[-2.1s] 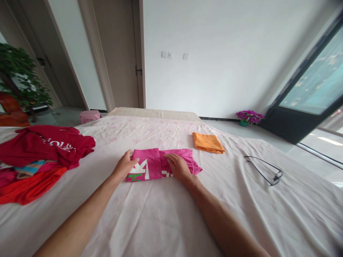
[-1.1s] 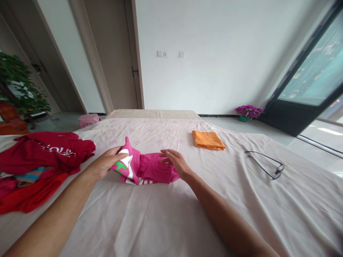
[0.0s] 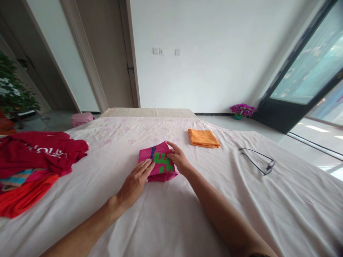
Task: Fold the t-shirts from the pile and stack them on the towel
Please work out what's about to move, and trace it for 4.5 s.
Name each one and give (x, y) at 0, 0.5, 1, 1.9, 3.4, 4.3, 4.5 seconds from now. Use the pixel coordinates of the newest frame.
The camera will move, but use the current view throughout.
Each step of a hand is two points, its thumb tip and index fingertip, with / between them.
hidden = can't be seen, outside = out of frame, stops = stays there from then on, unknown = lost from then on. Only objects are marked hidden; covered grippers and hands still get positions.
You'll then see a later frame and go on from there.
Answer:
left hand: (144, 174)/(157, 163) (149, 182)/(162, 174) (152, 157)/(154, 150) (150, 175)/(153, 165) (153, 172)/(156, 171) (160, 167)/(161, 157) (163, 172)/(160, 157)
right hand: (168, 157)/(166, 143) (171, 159)/(167, 149) (158, 158)/(157, 148) (161, 163)/(159, 156) (165, 174)/(164, 167) (157, 160)/(159, 150) (161, 165)/(160, 155)

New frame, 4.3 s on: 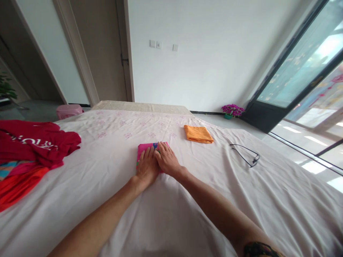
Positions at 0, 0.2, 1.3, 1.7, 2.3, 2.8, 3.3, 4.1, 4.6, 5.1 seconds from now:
pink t-shirt with green and white print: (154, 153) (154, 153) (156, 158) (155, 157) (195, 124) (198, 129) stops
left hand: (158, 160)/(159, 150) (161, 164)/(158, 150) (146, 166)/(140, 152) (144, 166)/(139, 152) (142, 167)/(138, 152) (140, 169)/(139, 153) (141, 170)/(139, 153) (142, 170)/(142, 155) stops
right hand: (156, 153)/(157, 143) (159, 158)/(159, 149) (160, 151)/(165, 157) (158, 152)/(159, 151) (199, 119)/(200, 117) (203, 125)/(203, 124) (203, 126)/(204, 127) (204, 134)/(202, 130) (207, 138)/(202, 134) (204, 137)/(202, 133)

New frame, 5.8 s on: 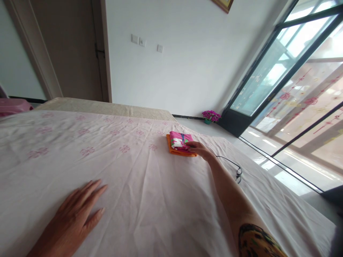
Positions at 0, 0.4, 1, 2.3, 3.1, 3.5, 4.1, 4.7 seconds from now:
right hand: (189, 151)/(185, 144) (186, 147)/(185, 145) (192, 148)/(186, 146) (182, 141)/(182, 135) (168, 141)/(167, 137) (173, 140)/(172, 135) (168, 149)/(172, 135) (174, 147)/(171, 140)

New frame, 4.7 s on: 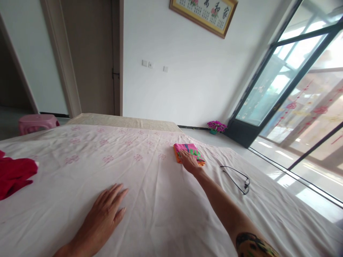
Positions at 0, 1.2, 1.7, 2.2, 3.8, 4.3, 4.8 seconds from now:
dark red t-shirt with white lettering: (13, 174) (13, 174) (13, 174) (13, 174) outside (53, 187) (91, 186)
left hand: (121, 206)/(128, 190) (122, 207)/(128, 191) (122, 206)/(128, 191) (122, 207)/(129, 191) outside (74, 175)/(80, 167) (65, 189)/(67, 180)
right hand: (181, 157)/(179, 150) (184, 162)/(180, 153) (182, 159)/(176, 152) (181, 158)/(177, 151) (157, 176)/(156, 168) stops

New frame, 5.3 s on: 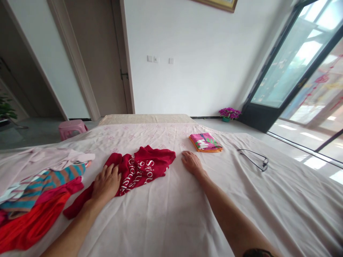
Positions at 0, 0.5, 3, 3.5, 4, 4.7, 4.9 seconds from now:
dark red t-shirt with white lettering: (134, 169) (134, 169) (145, 153) (146, 149) (145, 155) (149, 144) (148, 150)
left hand: (118, 174)/(117, 168) (119, 173)/(118, 167) (112, 176)/(114, 168) (95, 172)/(97, 171) (104, 136)/(106, 136) (108, 161)/(111, 159) (109, 174)/(113, 172)
right hand: (184, 158)/(182, 154) (184, 158)/(182, 154) (187, 167)/(176, 161) (188, 154)/(188, 158) (179, 123)/(181, 126) (189, 141)/(187, 144) (187, 153)/(184, 153)

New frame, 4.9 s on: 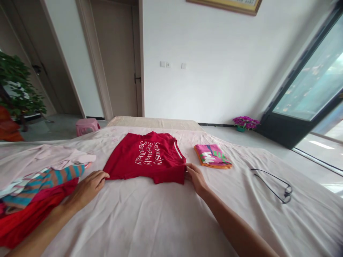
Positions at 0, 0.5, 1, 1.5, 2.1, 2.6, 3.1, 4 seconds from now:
dark red t-shirt with white lettering: (147, 157) (149, 161) (148, 169) (148, 169) (148, 169) (148, 169) (148, 169) (148, 173)
left hand: (104, 180)/(108, 178) (101, 190)/(110, 189) (125, 177)/(124, 177) (124, 175)/(123, 164) (121, 176)/(120, 166) (120, 176)/(120, 166) (120, 177)/(120, 166) (171, 210)/(174, 200)
right hand: (186, 167)/(184, 167) (193, 185)/(185, 178) (186, 168)/(182, 163) (182, 171)/(182, 161) (183, 170)/(182, 162) (184, 170)/(183, 163) (192, 175)/(190, 166) (197, 206)/(190, 194)

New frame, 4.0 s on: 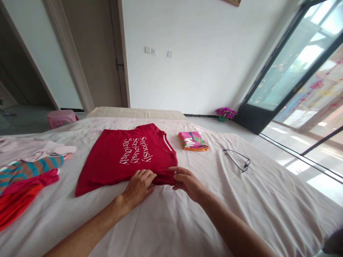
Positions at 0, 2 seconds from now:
dark red t-shirt with white lettering: (131, 156) (132, 146)
left hand: (155, 185)/(157, 178) (92, 162)/(90, 154)
right hand: (175, 178)/(170, 171) (173, 157)/(173, 150)

